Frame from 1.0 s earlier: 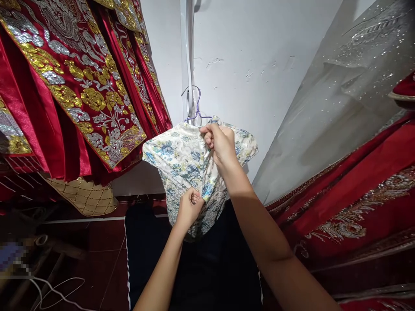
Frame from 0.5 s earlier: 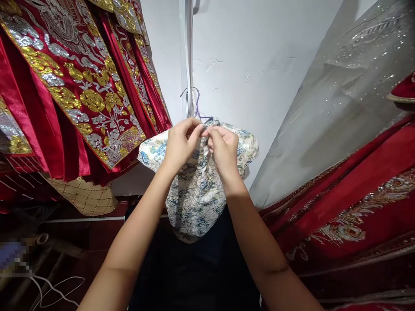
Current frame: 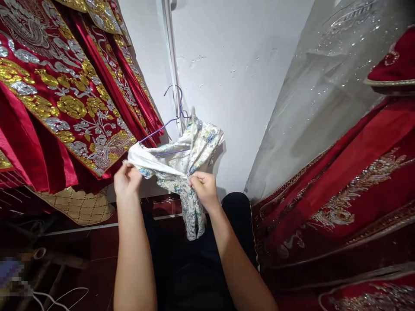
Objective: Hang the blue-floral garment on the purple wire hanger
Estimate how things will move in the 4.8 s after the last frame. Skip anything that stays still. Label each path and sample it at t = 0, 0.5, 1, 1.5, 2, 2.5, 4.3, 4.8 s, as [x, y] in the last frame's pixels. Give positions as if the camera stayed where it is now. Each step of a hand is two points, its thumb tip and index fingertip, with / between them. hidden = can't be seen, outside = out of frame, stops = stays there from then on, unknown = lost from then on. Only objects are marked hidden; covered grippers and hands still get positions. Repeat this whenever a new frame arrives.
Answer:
blue-floral garment: [187, 168] [205, 181] [189, 208] [194, 183] [188, 190] [190, 188] [191, 175] [196, 175]
purple wire hanger: [178, 125] [178, 125] [178, 125] [178, 125] [178, 125] [178, 125] [173, 121] [170, 109]
left hand: [127, 154]/[129, 162] [171, 181]/[171, 183] [183, 173]/[186, 172] [184, 203]/[183, 199] [153, 199]/[147, 200] [156, 171]/[142, 175] [148, 133]/[147, 135] [164, 109]/[171, 115]
right hand: [191, 179]/[191, 187] [222, 178]/[223, 183] [195, 175]/[185, 183] [199, 136]/[196, 136] [203, 150]/[202, 153] [212, 152]/[210, 155] [236, 130]/[224, 143] [244, 140]/[236, 154]

